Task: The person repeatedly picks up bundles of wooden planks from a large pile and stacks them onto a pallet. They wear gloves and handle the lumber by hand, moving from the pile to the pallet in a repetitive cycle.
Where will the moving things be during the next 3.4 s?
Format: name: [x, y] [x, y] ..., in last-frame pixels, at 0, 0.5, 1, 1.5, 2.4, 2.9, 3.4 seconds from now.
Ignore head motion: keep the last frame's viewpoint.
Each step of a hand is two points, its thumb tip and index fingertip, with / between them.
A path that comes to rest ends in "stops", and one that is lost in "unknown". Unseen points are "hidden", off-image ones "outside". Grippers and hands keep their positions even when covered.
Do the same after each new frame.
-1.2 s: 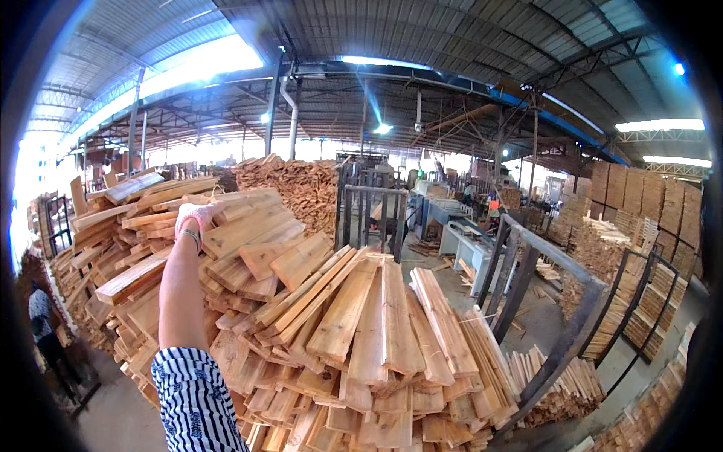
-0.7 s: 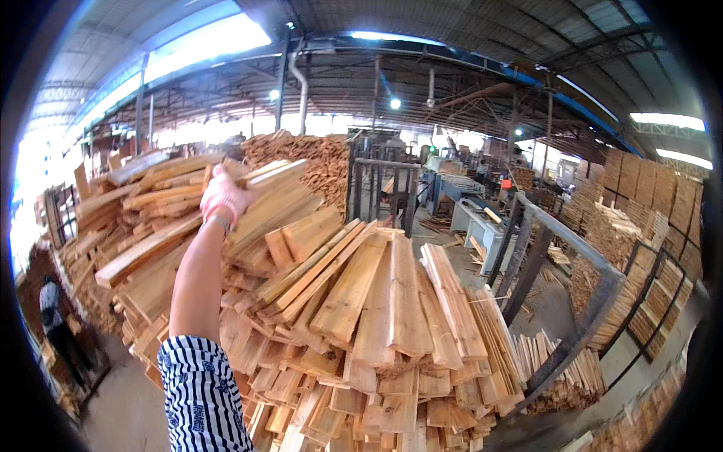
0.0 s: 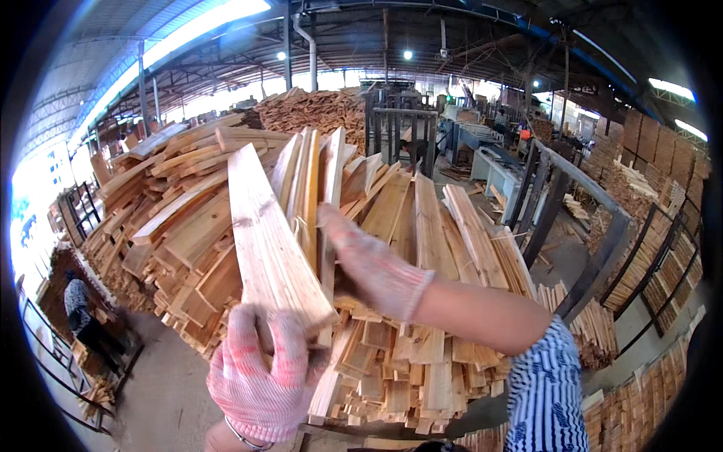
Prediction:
bundle of wooden planks: [307, 209] [327, 249] [460, 308] [621, 428] hidden hidden hidden
wide pale wooden plank: [269, 243] [290, 295] [405, 328] [596, 420] outside outside outside
left hand: [307, 345]/[284, 312] [295, 333]/[305, 315] [419, 387]/[417, 353] outside/[574, 447] outside outside outside
right hand: [326, 237]/[332, 226] [323, 320]/[335, 285] [458, 427]/[481, 377] outside unknown

